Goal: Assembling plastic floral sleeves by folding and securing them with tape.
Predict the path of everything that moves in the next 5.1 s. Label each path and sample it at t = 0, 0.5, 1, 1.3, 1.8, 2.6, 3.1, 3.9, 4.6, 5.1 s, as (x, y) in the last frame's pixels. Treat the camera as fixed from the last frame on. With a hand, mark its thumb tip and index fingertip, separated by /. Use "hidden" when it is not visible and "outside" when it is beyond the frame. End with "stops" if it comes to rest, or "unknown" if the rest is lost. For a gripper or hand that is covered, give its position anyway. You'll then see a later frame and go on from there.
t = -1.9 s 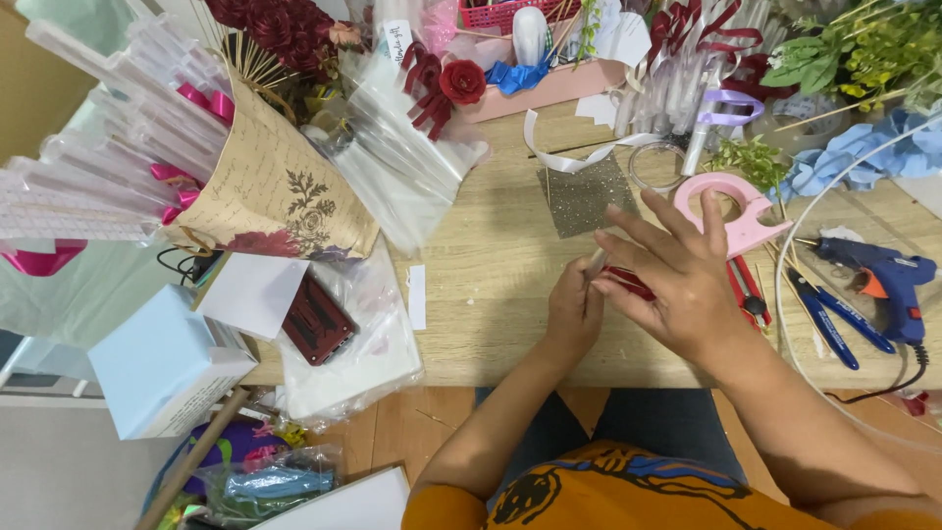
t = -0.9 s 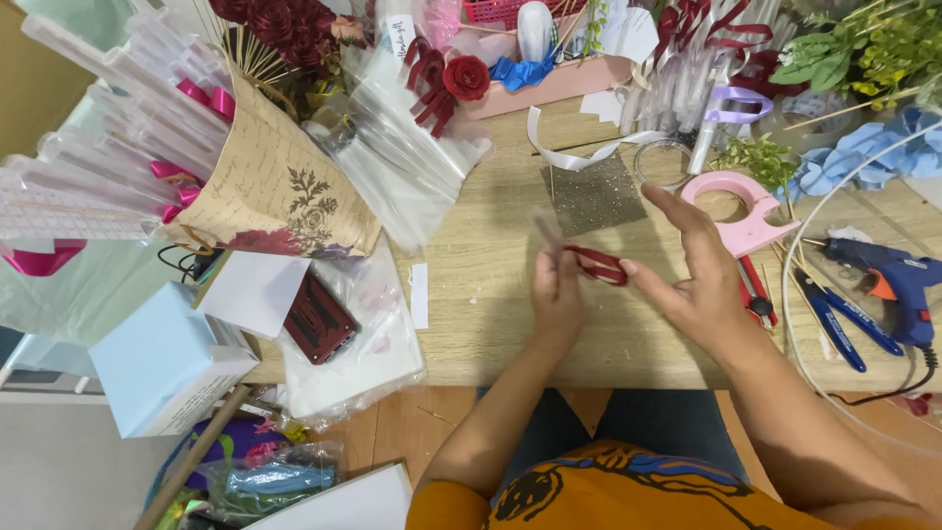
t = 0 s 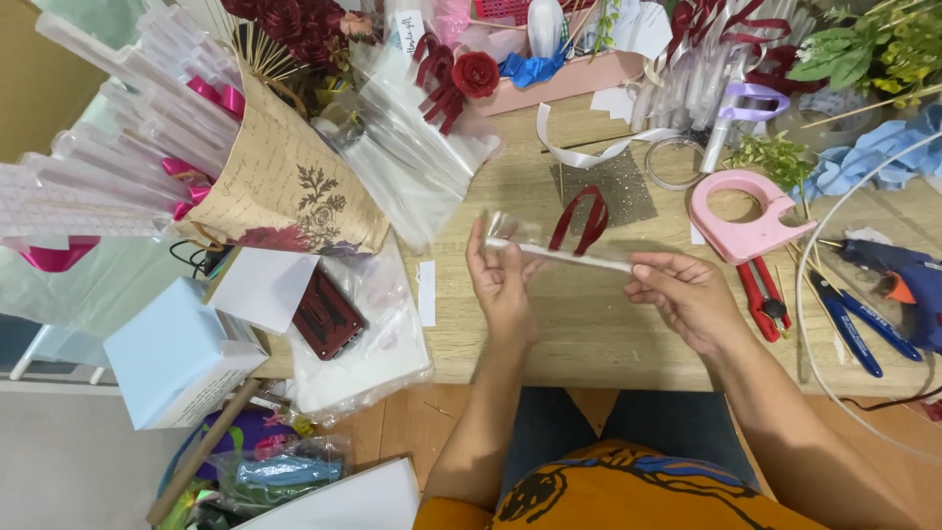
rolled clear plastic sleeve with red ribbon handles: (562, 255) (576, 260) (572, 256) (580, 259) (586, 260) (579, 268) (567, 275) (568, 260) (567, 267) (566, 258)
left hand: (510, 244)/(477, 218) (514, 253)/(480, 234) (500, 254)/(479, 240) (507, 256)/(486, 241) (503, 257)/(485, 241) (503, 270)/(486, 247) (498, 274)/(478, 246) (489, 270)/(470, 251) (486, 272)/(469, 251) (488, 272)/(458, 252)
right hand: (639, 274)/(633, 258) (661, 249)/(651, 250) (650, 279)/(668, 251) (650, 272)/(682, 235) (656, 265)/(664, 246) (642, 272)/(652, 233) (652, 268)/(644, 260) (651, 267)/(668, 249) (648, 275)/(666, 255) (645, 262)/(659, 234)

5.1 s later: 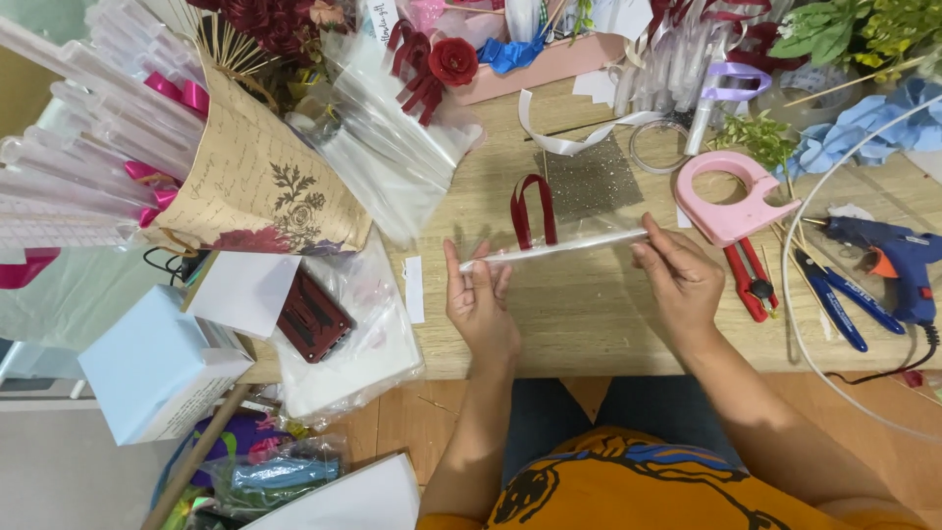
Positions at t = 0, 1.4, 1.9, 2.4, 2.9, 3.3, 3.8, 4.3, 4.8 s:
rolled clear plastic sleeve with red ribbon handles: (553, 247) (546, 155) (553, 163) (553, 161) (544, 165) (542, 162) (540, 166) stops
left hand: (475, 265)/(443, 245) (468, 159)/(457, 140) (477, 165)/(459, 144) (500, 163)/(496, 151) (490, 164)/(488, 153) (481, 164)/(478, 151) (481, 165)/(480, 152) stops
right hand: (633, 247)/(645, 218) (622, 138)/(629, 122) (621, 142)/(621, 137) (627, 136)/(625, 132) (624, 148)/(621, 144) (609, 161)/(613, 143) (610, 164)/(607, 149) (614, 156)/(613, 149) (620, 156)/(613, 155)

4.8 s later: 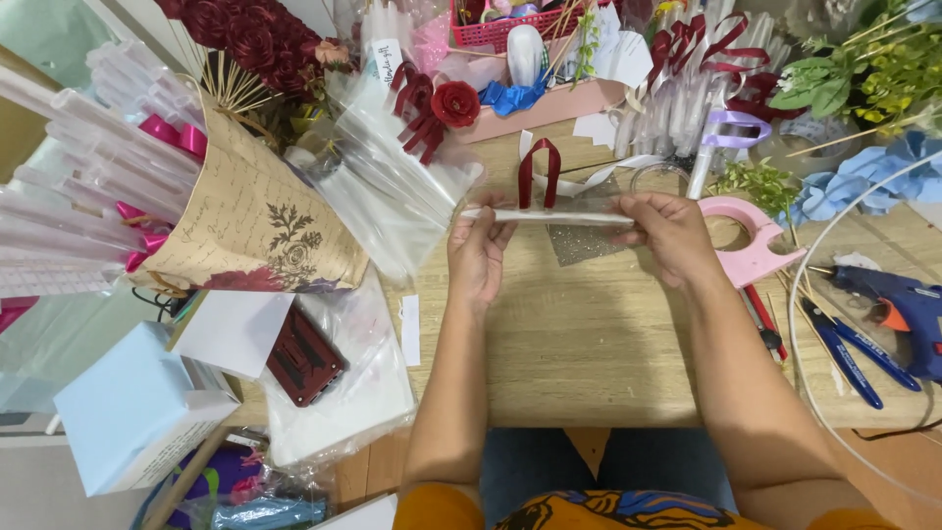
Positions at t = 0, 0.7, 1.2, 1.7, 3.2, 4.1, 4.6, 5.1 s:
rolled clear plastic sleeve with red ribbon handles: (548, 215) (537, 211) (545, 213) (541, 217) (572, 203) (583, 283) (585, 240) (585, 242)
left hand: (487, 208)/(489, 195) (477, 213)/(476, 198) (490, 218)/(489, 208) (487, 216)/(487, 214) (497, 211)/(490, 206) (593, 252)/(613, 259) (589, 242)/(580, 224) (606, 258)/(587, 257)
right hand: (624, 203)/(617, 201) (613, 213)/(621, 196) (608, 207)/(627, 200) (585, 235)/(602, 193) (647, 187)/(645, 181) (621, 220)/(614, 208) (606, 208)/(609, 207) (606, 208)/(613, 209)

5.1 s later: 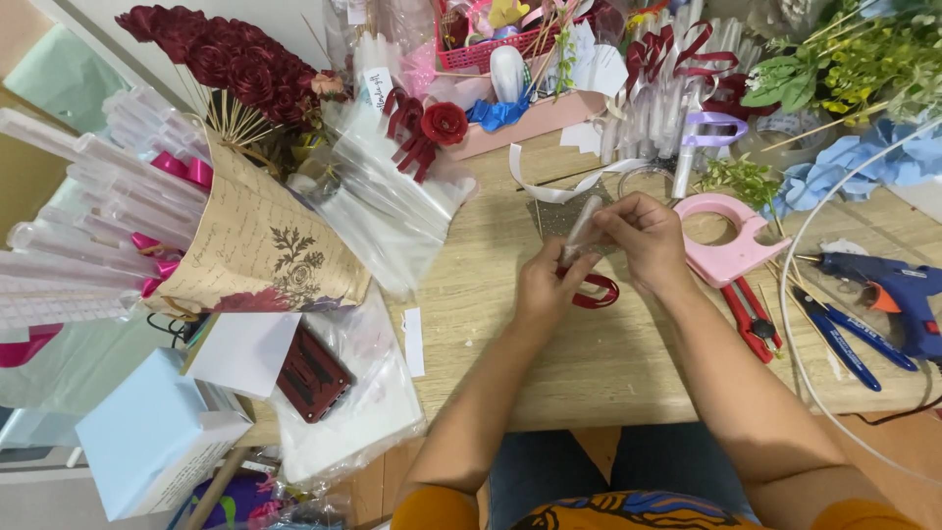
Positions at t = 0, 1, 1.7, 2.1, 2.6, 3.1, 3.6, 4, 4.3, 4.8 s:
rolled clear plastic sleeve with red ribbon handles: (575, 246) (573, 247) (574, 253) (578, 261) (565, 257) (540, 263) (527, 270) (532, 272) (558, 271) (573, 269)
pink tape dispenser: (726, 238) (726, 238) (726, 238) (726, 238) (726, 238) (718, 239) (706, 247) (637, 272) stops
left hand: (597, 259)/(579, 260) (584, 255)/(571, 269) (588, 259)/(567, 273) (604, 283)/(590, 279) (569, 245)/(579, 267) (549, 236)/(542, 267) (534, 237)/(546, 253) (546, 237)/(555, 254) (579, 243)/(591, 242) (589, 241)/(601, 242)
right hand: (592, 212)/(599, 212) (592, 217)/(606, 190) (595, 214)/(595, 203) (599, 225)/(600, 210) (606, 223)/(604, 193) (730, 270)/(786, 234) (702, 280)/(790, 220) (670, 298)/(707, 229) (656, 306)/(679, 247) (677, 260)/(667, 271)

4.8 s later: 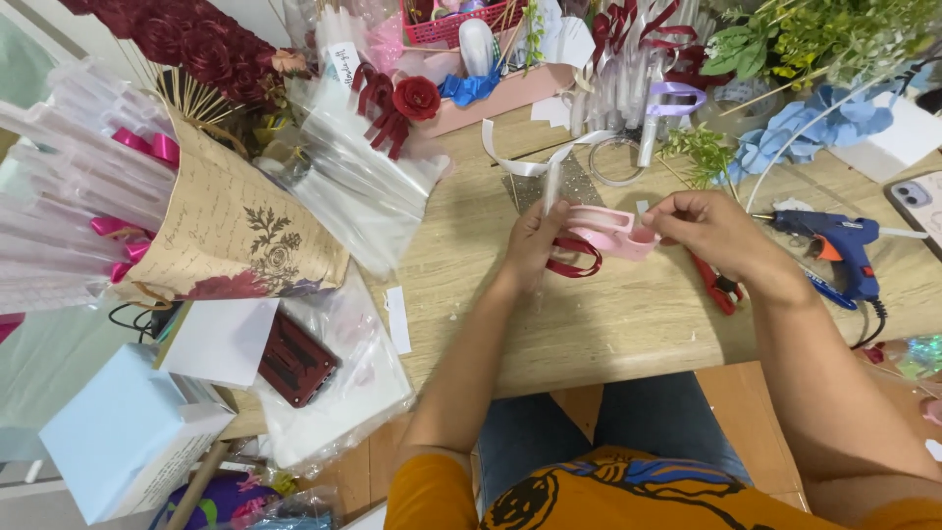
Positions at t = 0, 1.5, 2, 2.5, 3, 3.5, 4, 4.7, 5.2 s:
rolled clear plastic sleeve with red ribbon handles: (549, 233) (541, 228) (540, 228) (530, 227) (554, 254) (563, 272) (569, 281) (569, 288) (550, 291)
left hand: (564, 203)/(575, 205) (555, 200)/(565, 205) (555, 197)/(565, 204) (545, 202)/(550, 203) (579, 255)/(563, 273) (595, 276)/(568, 295) (598, 283)/(586, 276) (581, 277)/(580, 277) (562, 269)/(568, 281)
right hand: (647, 217)/(638, 228) (663, 229)/(661, 235) (666, 217)/(664, 220) (653, 228)/(687, 180) (587, 238)/(617, 169) (594, 243)/(629, 186) (590, 246)/(627, 192) (588, 252)/(621, 192) (600, 252)/(597, 235)

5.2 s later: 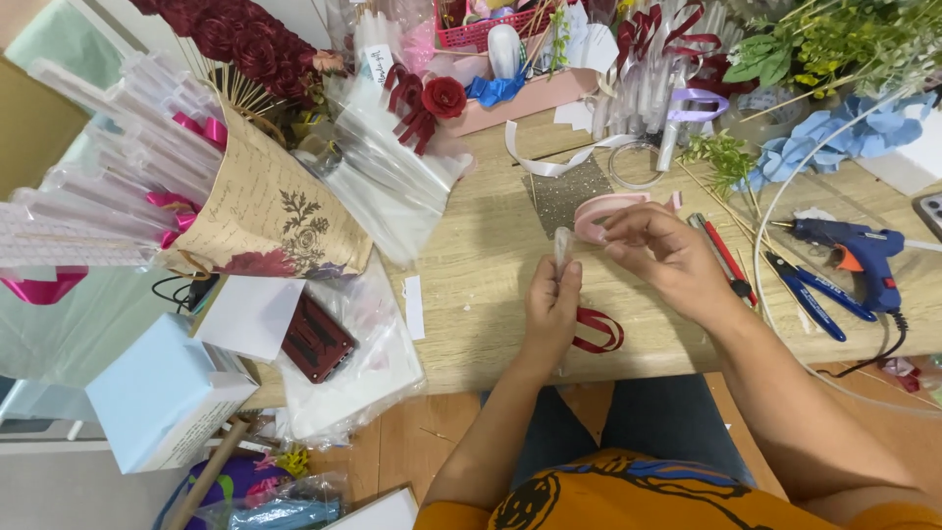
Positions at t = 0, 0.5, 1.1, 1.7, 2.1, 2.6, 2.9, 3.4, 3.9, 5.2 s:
rolled clear plastic sleeve with red ribbon handles: (561, 287) (578, 303) (585, 309) (591, 303) (590, 303) (587, 287) (596, 249) (568, 267) (573, 271) (584, 259)
left hand: (573, 266)/(578, 278) (619, 302)/(603, 282) (599, 281)/(594, 265) (598, 281)/(587, 260) (595, 280)/(584, 260) (536, 257)/(549, 237) (468, 258)/(515, 247) (540, 260)/(536, 245) (536, 267)/(533, 252) (513, 260)/(511, 257)
right hand: (609, 250)/(607, 233) (587, 267)/(593, 213) (588, 260)/(602, 205) (580, 263)/(604, 201) (591, 261)/(611, 195) (602, 233)/(630, 174) (649, 193)/(691, 155) (645, 239)/(684, 203) (652, 240)/(688, 205) (670, 250)/(713, 209)

